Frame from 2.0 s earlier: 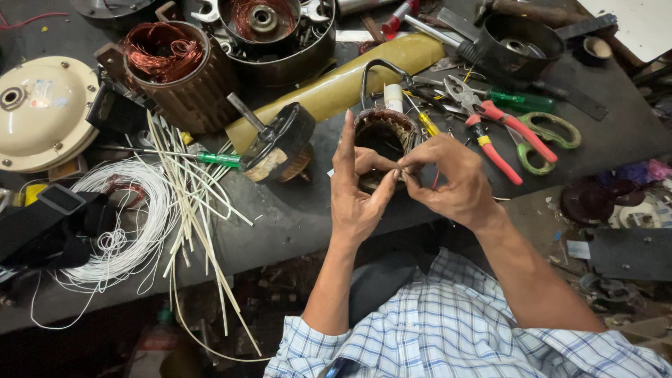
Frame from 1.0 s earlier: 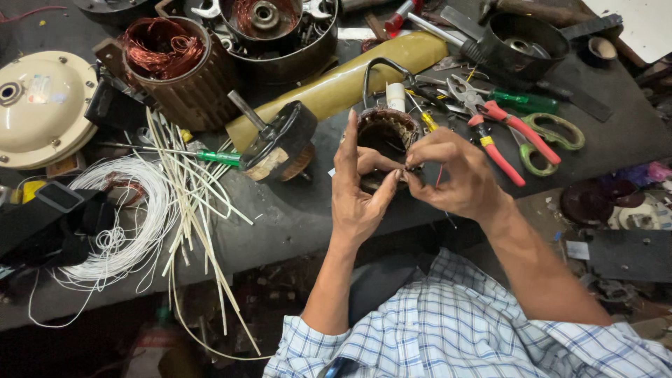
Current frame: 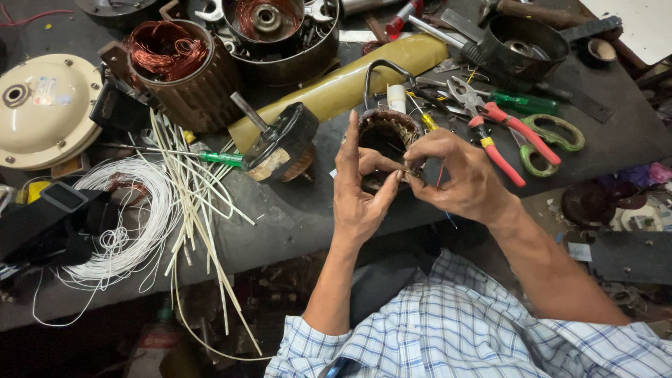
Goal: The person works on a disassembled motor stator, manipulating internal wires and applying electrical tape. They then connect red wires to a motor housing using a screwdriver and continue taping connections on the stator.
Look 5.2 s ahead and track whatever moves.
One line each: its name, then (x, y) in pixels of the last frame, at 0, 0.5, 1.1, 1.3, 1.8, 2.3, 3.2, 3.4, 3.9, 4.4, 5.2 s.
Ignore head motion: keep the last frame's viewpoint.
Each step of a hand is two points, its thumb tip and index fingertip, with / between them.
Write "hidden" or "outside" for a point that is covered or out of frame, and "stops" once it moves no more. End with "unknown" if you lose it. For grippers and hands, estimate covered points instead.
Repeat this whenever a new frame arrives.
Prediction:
small motor stator with lead wires: (388, 150) (389, 151) (388, 151) (389, 151) (388, 150) (389, 149) (398, 171) (397, 173) (399, 164) (393, 156) (386, 151)
left hand: (399, 176)/(350, 115) (398, 176)/(351, 115) (400, 176)/(352, 113) (401, 176)/(353, 114) (400, 176)/(352, 114) (399, 176)/(350, 113) (409, 192)/(370, 128) (410, 195)/(372, 135) (406, 182)/(365, 127) (402, 176)/(353, 120) (398, 172)/(350, 115)
right hand: (407, 177)/(416, 152) (407, 178)/(414, 157) (410, 177)/(424, 151) (409, 175)/(410, 156) (410, 172)/(415, 150) (423, 162)/(418, 145) (422, 194)/(423, 180) (419, 200)/(421, 184) (416, 196)/(417, 186) (413, 178)/(419, 168) (408, 178)/(407, 169)

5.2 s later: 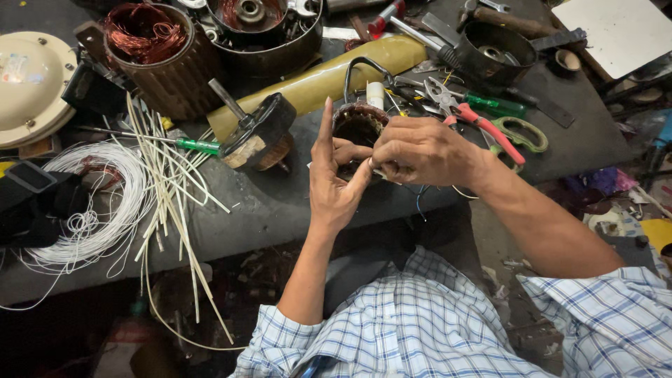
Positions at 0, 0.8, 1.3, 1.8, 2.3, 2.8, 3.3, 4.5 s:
right hand: (381, 170)/(379, 159) (384, 172)/(379, 156) (383, 170)/(376, 156) (394, 169)/(397, 150) (389, 171)/(392, 152) (386, 167)/(390, 155) (385, 168)/(398, 154) (386, 169)/(397, 153)

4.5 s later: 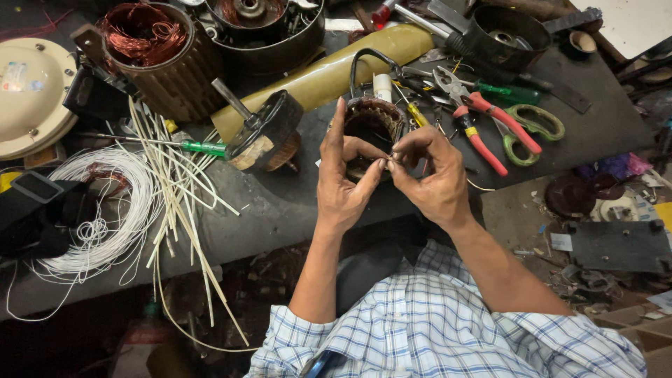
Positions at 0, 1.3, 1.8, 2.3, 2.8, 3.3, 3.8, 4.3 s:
right hand: (390, 164)/(400, 148) (390, 163)/(402, 153) (391, 165)/(402, 151) (390, 163)/(403, 141) (395, 164)/(402, 137) (394, 163)/(394, 144) (397, 149)/(397, 136) (391, 154)/(397, 141)

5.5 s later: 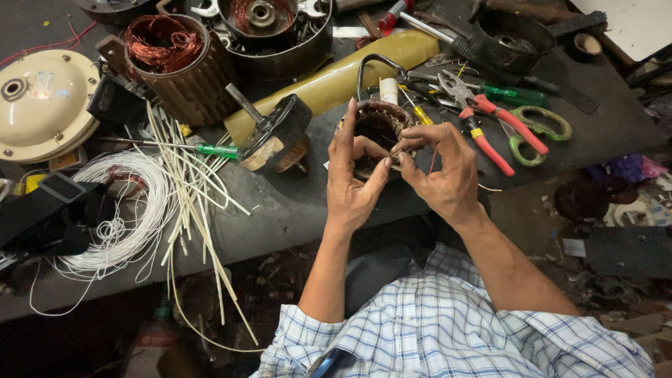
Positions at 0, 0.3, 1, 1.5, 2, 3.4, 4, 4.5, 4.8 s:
left hand: (390, 163)/(348, 103) (392, 160)/(345, 102) (393, 163)/(356, 101) (392, 164)/(360, 101) (392, 163)/(361, 102) (392, 163)/(367, 103) (390, 163)/(367, 104) (396, 166)/(372, 104) (392, 163)/(361, 100)
right hand: (399, 153)/(411, 131) (404, 155)/(415, 131) (409, 154)/(409, 133) (401, 162)/(408, 153) (401, 161)/(411, 148) (398, 163)/(416, 153) stops

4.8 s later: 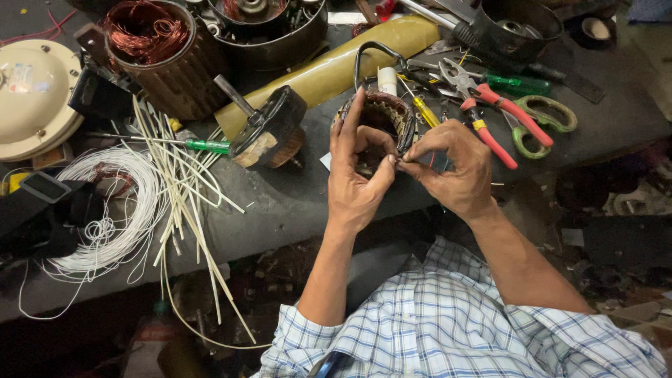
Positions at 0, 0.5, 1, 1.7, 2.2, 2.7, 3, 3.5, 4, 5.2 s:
right hand: (396, 166)/(418, 151) (399, 164)/(417, 149) (408, 159)/(421, 139) (407, 163)/(418, 141) (411, 165)/(417, 146) (408, 165)/(415, 150) (409, 166)/(414, 152) (407, 164)/(413, 148) (411, 164)/(417, 139) (421, 151)/(423, 137)

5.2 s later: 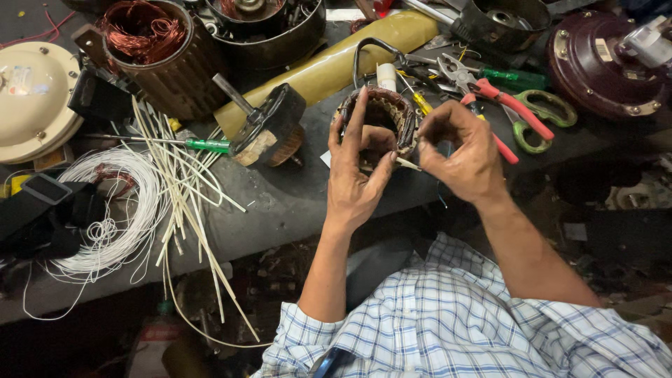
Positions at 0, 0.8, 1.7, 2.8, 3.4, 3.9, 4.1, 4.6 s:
right hand: (419, 147)/(421, 132) (402, 146)/(409, 142) (405, 149)/(407, 142) (410, 155)/(411, 140) (403, 157)/(405, 144) (417, 160)/(417, 142) (407, 155)/(413, 145) (407, 156)/(411, 145)

